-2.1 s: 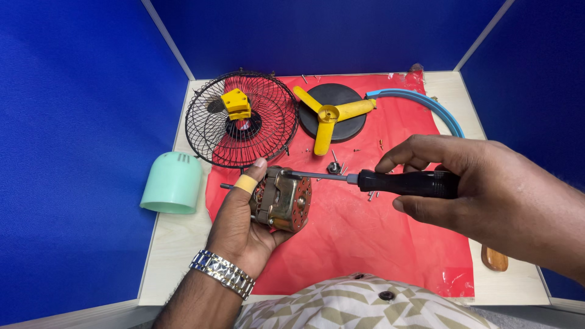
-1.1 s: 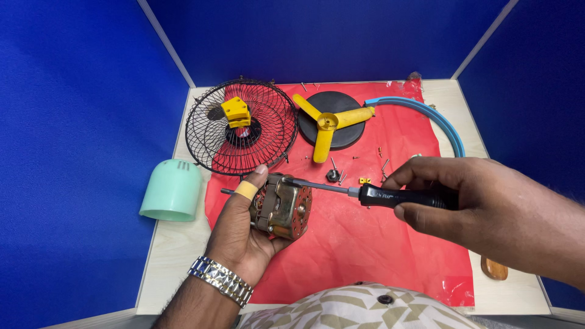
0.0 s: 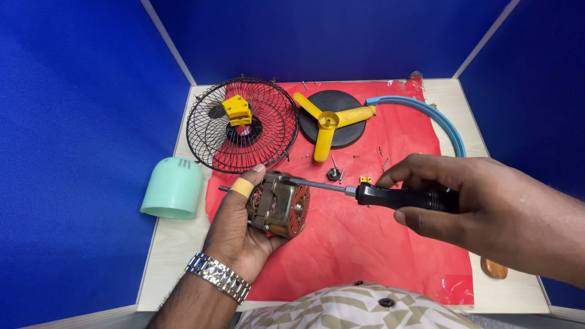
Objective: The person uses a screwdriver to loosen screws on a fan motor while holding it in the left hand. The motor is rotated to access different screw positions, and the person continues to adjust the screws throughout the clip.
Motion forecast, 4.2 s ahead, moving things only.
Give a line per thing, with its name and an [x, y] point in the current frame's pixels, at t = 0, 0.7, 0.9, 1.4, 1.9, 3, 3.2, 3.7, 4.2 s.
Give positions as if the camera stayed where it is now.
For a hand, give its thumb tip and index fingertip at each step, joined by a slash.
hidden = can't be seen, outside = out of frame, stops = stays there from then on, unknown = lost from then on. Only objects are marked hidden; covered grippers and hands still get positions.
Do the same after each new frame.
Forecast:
right hand: [399, 218]/[389, 194] [406, 218]/[396, 187] [396, 196]/[386, 188] [397, 207]/[388, 183] [395, 214]/[386, 186] [396, 226]/[392, 195] [386, 214]/[384, 193] [399, 218]/[390, 185] [403, 209]/[397, 202]

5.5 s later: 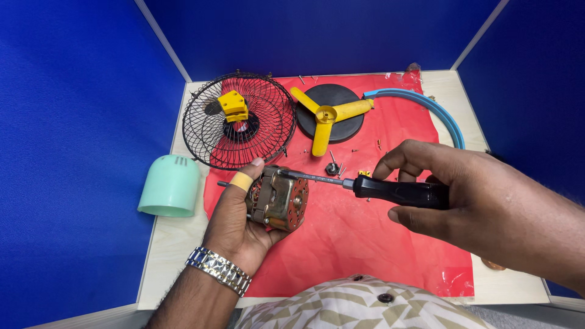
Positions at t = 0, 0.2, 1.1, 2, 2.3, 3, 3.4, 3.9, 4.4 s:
right hand: [394, 217]/[390, 188] [391, 208]/[389, 185] [395, 211]/[387, 187] [390, 212]/[386, 184] [387, 209]/[384, 193] [392, 212]/[381, 179] [398, 199]/[392, 197] [393, 205]/[386, 186] [393, 214]/[381, 181]

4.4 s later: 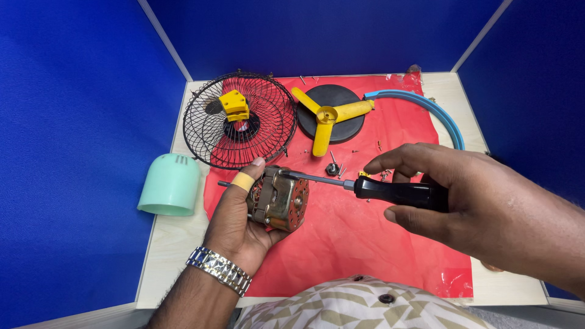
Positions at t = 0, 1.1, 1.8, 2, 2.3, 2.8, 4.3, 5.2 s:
right hand: [394, 214]/[382, 182] [398, 216]/[394, 191] [410, 207]/[404, 185] [397, 197]/[397, 196] [395, 215]/[397, 188] [397, 214]/[395, 191] [403, 208]/[393, 194] [405, 215]/[396, 193]

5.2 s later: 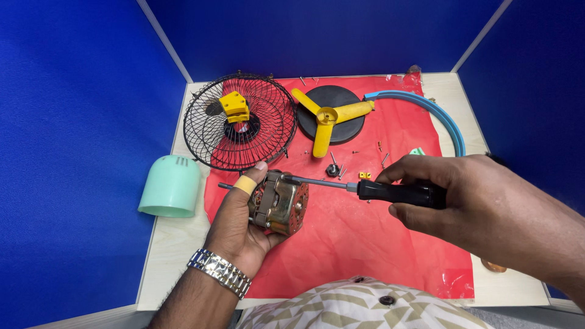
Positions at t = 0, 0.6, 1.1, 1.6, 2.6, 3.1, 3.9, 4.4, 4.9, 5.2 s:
right hand: [405, 215]/[396, 194] [404, 214]/[392, 192] [401, 208]/[397, 200] [399, 210]/[395, 190] [394, 215]/[387, 185] [396, 211]/[383, 183] [395, 214]/[390, 188] [387, 213]/[390, 187] [401, 217]/[396, 193] [399, 204]/[395, 194]

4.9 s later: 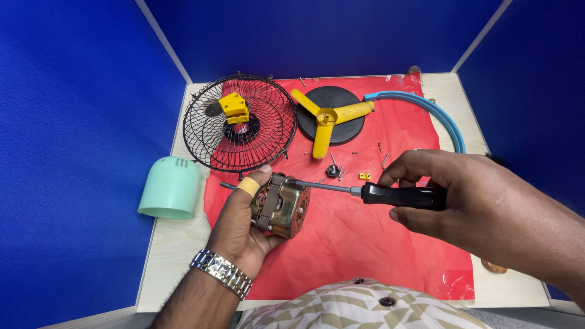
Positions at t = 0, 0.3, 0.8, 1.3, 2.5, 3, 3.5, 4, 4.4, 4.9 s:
metal fan motor: [281, 206] [279, 205] [279, 205] [281, 205] [280, 204] [281, 205] [281, 203] [276, 201] [275, 183] [278, 182]
left hand: [264, 171]/[273, 179] [264, 170]/[273, 179] [263, 171]/[271, 179] [264, 171]/[273, 179] [265, 170]/[275, 178] [266, 170]/[275, 178] [266, 170]/[275, 177] [264, 167]/[272, 174] [266, 147]/[270, 156] [268, 146]/[273, 153]
right hand: [401, 218]/[395, 194] [398, 204]/[394, 195] [401, 206]/[396, 197] [390, 217]/[394, 195] [399, 217]/[395, 193] [398, 215]/[394, 189] [391, 211]/[388, 188] [389, 210]/[384, 184] [386, 208]/[390, 186] [394, 208]/[395, 192]

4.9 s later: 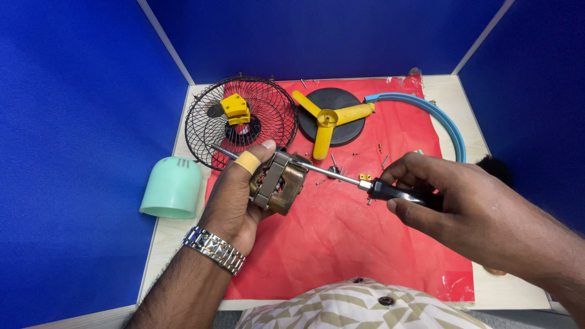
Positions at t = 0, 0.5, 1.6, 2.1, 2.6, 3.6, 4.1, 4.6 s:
metal fan motor: [277, 182] [277, 183] [275, 183] [277, 184] [279, 185] [277, 183] [302, 178] [326, 172]
left hand: [267, 146]/[272, 153] [268, 146]/[273, 155] [263, 148]/[270, 158] [264, 148]/[270, 158] [267, 149]/[275, 158] [259, 146]/[270, 155] [314, 152]/[287, 141] [356, 192]/[318, 148]
right hand: [393, 207]/[394, 192] [374, 208]/[372, 184] [382, 211]/[386, 188] [383, 206]/[377, 181] [388, 208]/[385, 197] [382, 215]/[384, 199] [358, 171]/[347, 178] [351, 171]/[344, 178]

